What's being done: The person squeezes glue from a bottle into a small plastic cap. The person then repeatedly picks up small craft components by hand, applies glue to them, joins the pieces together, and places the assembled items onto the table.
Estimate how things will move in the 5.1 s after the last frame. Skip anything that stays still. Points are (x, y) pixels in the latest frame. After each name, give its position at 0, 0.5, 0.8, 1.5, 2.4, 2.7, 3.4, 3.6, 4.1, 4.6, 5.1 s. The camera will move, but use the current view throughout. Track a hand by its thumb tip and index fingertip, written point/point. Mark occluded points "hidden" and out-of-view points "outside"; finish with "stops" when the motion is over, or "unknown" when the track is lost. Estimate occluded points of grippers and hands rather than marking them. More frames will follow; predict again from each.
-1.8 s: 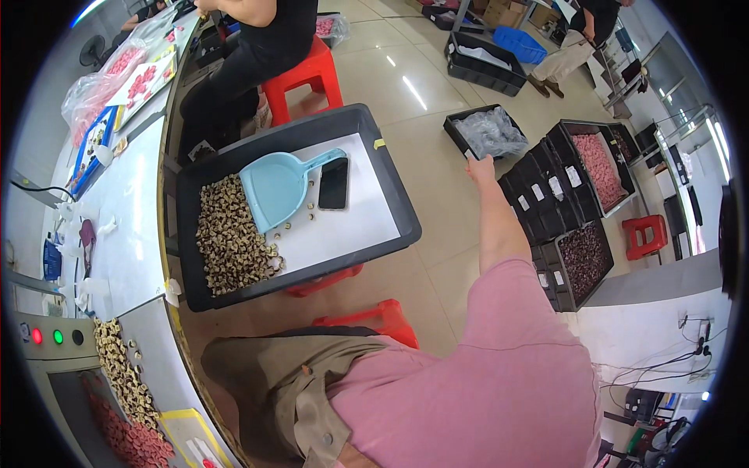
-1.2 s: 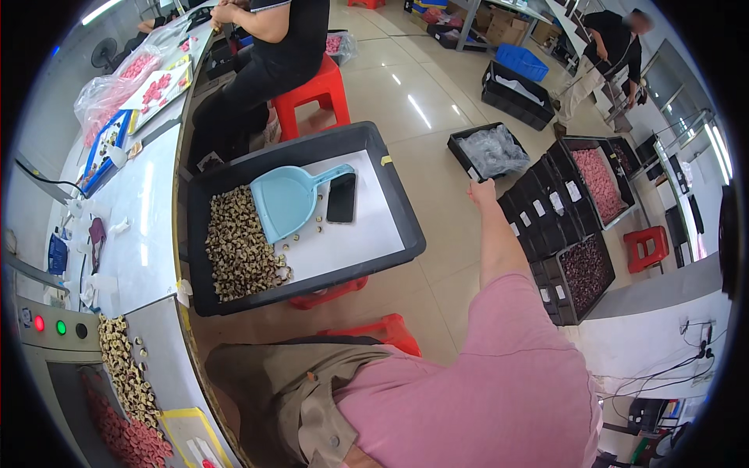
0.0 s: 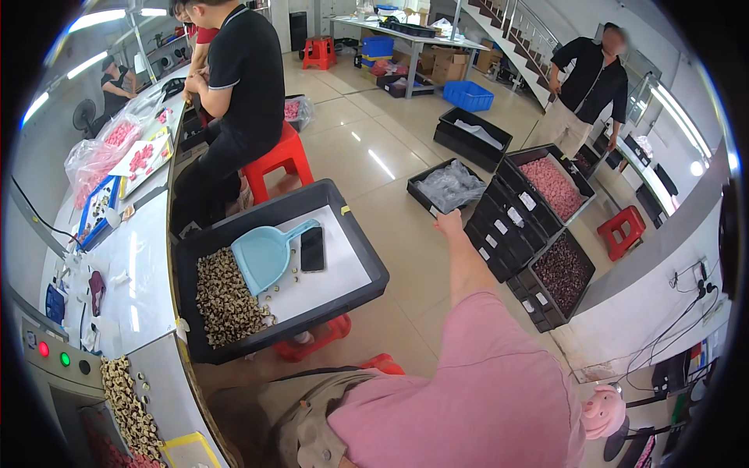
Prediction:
right hand: (437, 214)/(449, 213) (426, 223)/(441, 221) (414, 247)/(422, 243) (386, 290)/(396, 277) (381, 293)/(386, 283) (367, 337)/(378, 338) (148, 378)/(138, 374) (149, 372)/(143, 369) (149, 367)/(142, 365) (164, 412)/(156, 415) (173, 433)/(163, 426)

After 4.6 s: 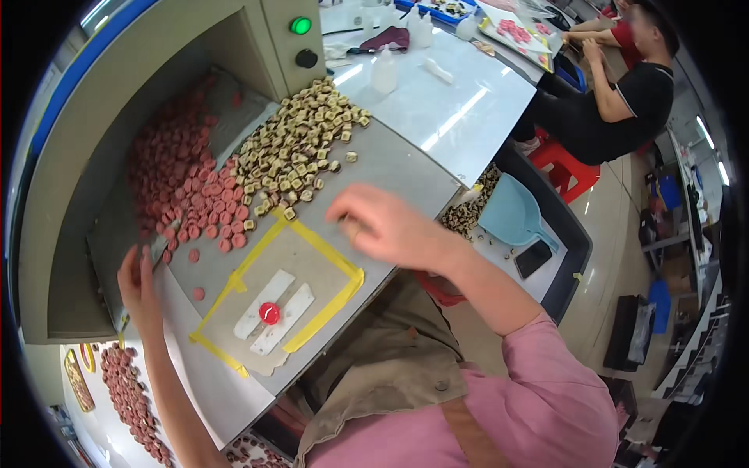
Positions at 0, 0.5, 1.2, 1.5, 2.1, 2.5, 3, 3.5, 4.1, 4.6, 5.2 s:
pink round craft cap: hidden hidden (217, 355) (238, 345) (240, 361) (253, 361) hidden hidden hidden hidden hidden
cream and brown craft piece: hidden hidden (325, 240) (334, 240) (270, 329) (273, 334) (253, 355) (269, 348) hidden hidden hidden
left hand: (144, 261)/(139, 253) (162, 346)/(153, 330) (205, 367)/(203, 339) (221, 356)/(225, 331) (237, 373)/(232, 347) (252, 373)/(246, 350) (246, 360)/(239, 344) (260, 350)/(235, 331) (195, 362)/(189, 350) (144, 323)/(132, 309) (181, 266)/(178, 257)
right hand: (348, 227)/(332, 214) (323, 252)/(327, 236) (337, 243)/(323, 235) (342, 246)/(333, 237) (282, 329)/(266, 324) (281, 339)/(271, 332) (263, 365)/(249, 346) (281, 357)/(272, 343) (306, 266)/(296, 245) (337, 186)/(336, 173) (351, 172)/(347, 159)

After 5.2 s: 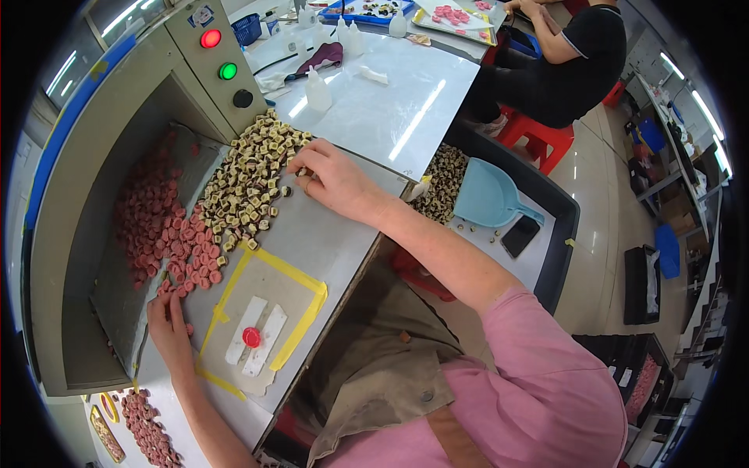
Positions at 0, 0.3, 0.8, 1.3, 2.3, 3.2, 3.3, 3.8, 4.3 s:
pink round craft cap: hidden (170, 321) (217, 375) (224, 370) (222, 376) (228, 369) (230, 367) (240, 359) (248, 366)
cream and brown craft piece: (302, 172) (292, 272) (291, 271) (291, 269) (281, 286) (248, 342) (245, 349) (242, 356) (255, 366)
left hand: (172, 300)/(169, 292) (175, 316)/(171, 307) (210, 381)/(203, 363) (218, 380)/(211, 357) (215, 387)/(214, 360) (228, 379)/(221, 359) (229, 377)/(225, 356) (246, 371)/(238, 353) (251, 373)/(231, 352)
right hand: (299, 184)/(293, 173) (301, 278)/(291, 270) (298, 284)/(291, 265) (304, 279)/(289, 262) (291, 281)/(275, 277) (256, 346)/(242, 337) (249, 352)/(242, 344) (249, 362)/(242, 346) (260, 370)/(236, 356)

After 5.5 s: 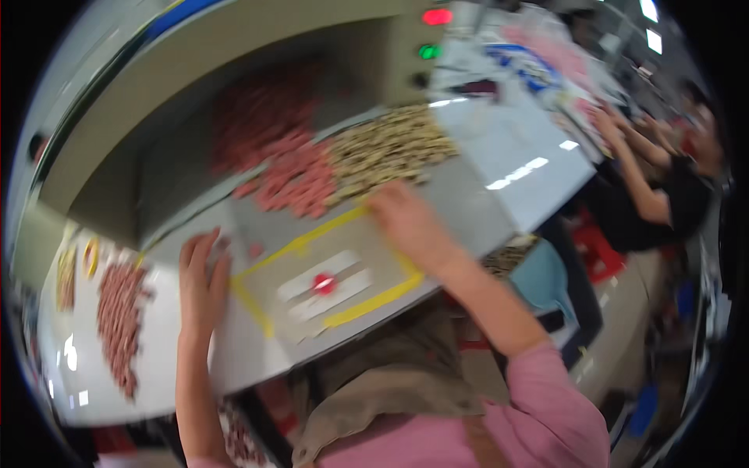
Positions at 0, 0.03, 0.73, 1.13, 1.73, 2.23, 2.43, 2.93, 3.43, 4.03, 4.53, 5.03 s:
pink round craft cap: (222, 242) (226, 241) (275, 272) (311, 292) (318, 290) hidden hidden hidden hidden hidden hidden hidden
cream and brown craft piece: hidden hidden (375, 247) (352, 271) (329, 283) (302, 300) (319, 304) (318, 304) (307, 298) (290, 306) hidden hidden
left hand: (214, 259)/(210, 237) (226, 257)/(227, 235) (281, 293)/(280, 278) (290, 300)/(297, 277) (289, 300)/(300, 279) (293, 304)/(290, 286) (305, 308)/(292, 277) (321, 310)/(300, 278) (300, 302)/(303, 283) (287, 307)/(294, 295) (154, 282)/(143, 267) unknown
right hand: (384, 217)/(378, 205) (374, 219)/(370, 208) (379, 256)/(374, 244) (363, 276)/(356, 265) (341, 288)/(334, 277) (308, 310)/(303, 289) (321, 317)/(307, 288) (325, 317)/(319, 298) (331, 305)/(327, 287) (332, 305)/(327, 291) (339, 305)/(338, 291) (399, 231)/(397, 220)

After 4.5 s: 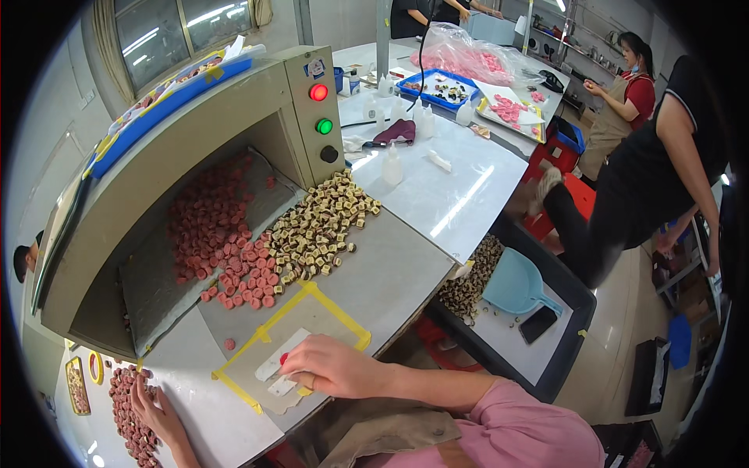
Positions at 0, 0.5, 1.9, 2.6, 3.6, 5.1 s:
cream and brown craft piece: hidden hidden hidden hidden (345, 271) (326, 323)
pink round craft cap: (229, 344) (229, 344) (229, 344) hidden hidden (230, 397)
right hand: (296, 380)/(290, 369) (330, 305)/(326, 296) (554, 122)/(554, 110) (351, 254)/(349, 243) (350, 279)/(343, 267) (334, 325)/(328, 314)

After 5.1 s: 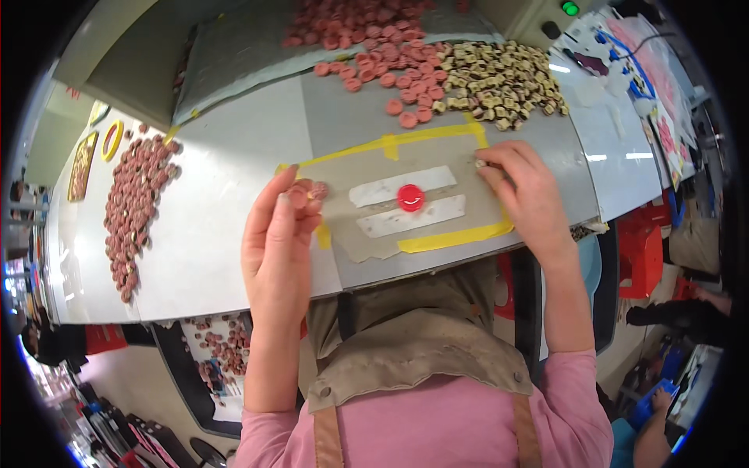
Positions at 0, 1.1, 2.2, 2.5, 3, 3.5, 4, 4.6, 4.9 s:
pink round craft cap: (297, 197) (367, 192) (397, 210) hidden hidden hidden hidden hidden hidden
cream and brown craft piece: (480, 164) (407, 185) (406, 212) hidden hidden hidden hidden hidden hidden
pink round craft cap: (317, 191) (311, 181) (311, 181) hidden hidden hidden hidden hidden (391, 181)
cream and brown craft piece: hidden hidden hidden hidden hidden hidden hidden (515, 137) (492, 161)
left hand: (277, 203)/(283, 170) (348, 197)/(359, 173) (408, 226)/(393, 183) (332, 216)/(325, 186) (330, 187)/(331, 156) (342, 172)/(350, 157) (394, 207)/(399, 187) (392, 199)/(397, 183) (374, 190)/(380, 170)
right hand: (489, 171)/(488, 157) (421, 192)/(411, 179) (408, 222)/(405, 198) (436, 220)/(434, 193) (447, 145)/(440, 119) (438, 112)/(434, 95) (499, 134)/(500, 115) (514, 148)/(514, 134) (495, 173)/(497, 157)

